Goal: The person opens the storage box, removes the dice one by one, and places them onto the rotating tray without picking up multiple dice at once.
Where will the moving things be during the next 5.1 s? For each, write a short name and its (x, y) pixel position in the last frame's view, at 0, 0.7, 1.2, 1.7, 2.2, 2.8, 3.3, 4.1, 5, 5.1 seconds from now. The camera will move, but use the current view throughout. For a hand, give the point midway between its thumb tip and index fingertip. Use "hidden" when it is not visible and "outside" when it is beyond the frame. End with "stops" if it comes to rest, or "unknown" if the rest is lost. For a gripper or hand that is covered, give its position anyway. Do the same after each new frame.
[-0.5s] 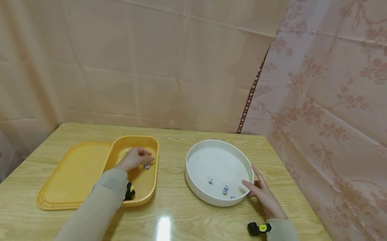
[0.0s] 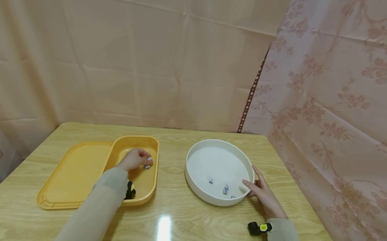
small white die: (149, 159) (150, 159) (150, 159) (150, 158) (150, 156) (151, 147) (157, 133) (177, 133) (197, 146) (199, 147)
left hand: (152, 160) (152, 162) (152, 161) (152, 161) (152, 158) (153, 149) (158, 134) (179, 134) (199, 148) (201, 149)

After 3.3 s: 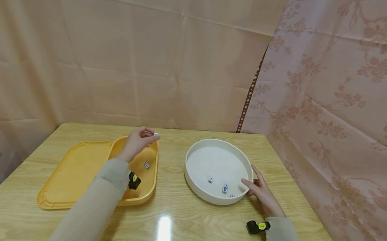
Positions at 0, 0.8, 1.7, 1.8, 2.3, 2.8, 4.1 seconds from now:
small white die: (156, 135) (176, 134) (197, 147) (198, 148) (204, 157) (204, 163) (203, 168)
left hand: (158, 135) (179, 135) (199, 149) (201, 150) (207, 159) (206, 166) (204, 170)

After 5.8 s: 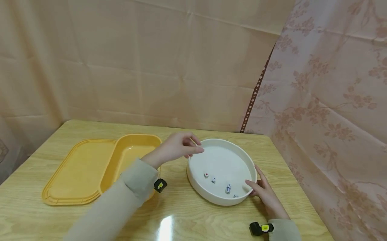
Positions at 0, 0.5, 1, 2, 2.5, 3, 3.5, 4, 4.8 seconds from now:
pair of small white dice: (150, 163) (150, 163) (150, 163) (150, 163) (150, 163) (150, 162) (150, 162) (150, 161) (150, 154)
left hand: (202, 149) (186, 140) (164, 139) (153, 151) (152, 160) (152, 165) (151, 166) (152, 165) (151, 157)

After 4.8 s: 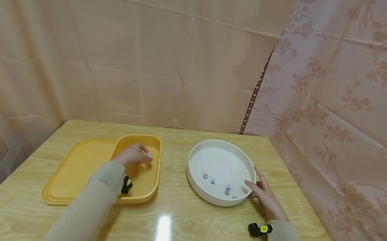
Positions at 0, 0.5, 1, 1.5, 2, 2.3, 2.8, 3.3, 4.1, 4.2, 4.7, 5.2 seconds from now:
pair of small white dice: (149, 155) (155, 147) (166, 144) (176, 141) (186, 142) (191, 143) (197, 147) (198, 149) (200, 149) (201, 149) (202, 149) (205, 152)
left hand: (151, 158) (157, 150) (168, 146) (179, 143) (189, 144) (195, 146) (201, 150) (201, 151) (204, 152) (204, 152) (205, 152) (208, 155)

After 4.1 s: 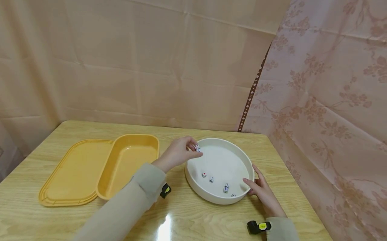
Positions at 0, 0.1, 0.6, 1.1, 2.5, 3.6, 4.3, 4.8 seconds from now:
pair of small white dice: (197, 148) (198, 148) (199, 147) (202, 151) (210, 159) (210, 165) stops
left hand: (201, 150) (201, 150) (203, 150) (206, 153) (212, 162) (210, 152) (199, 137) (187, 134)

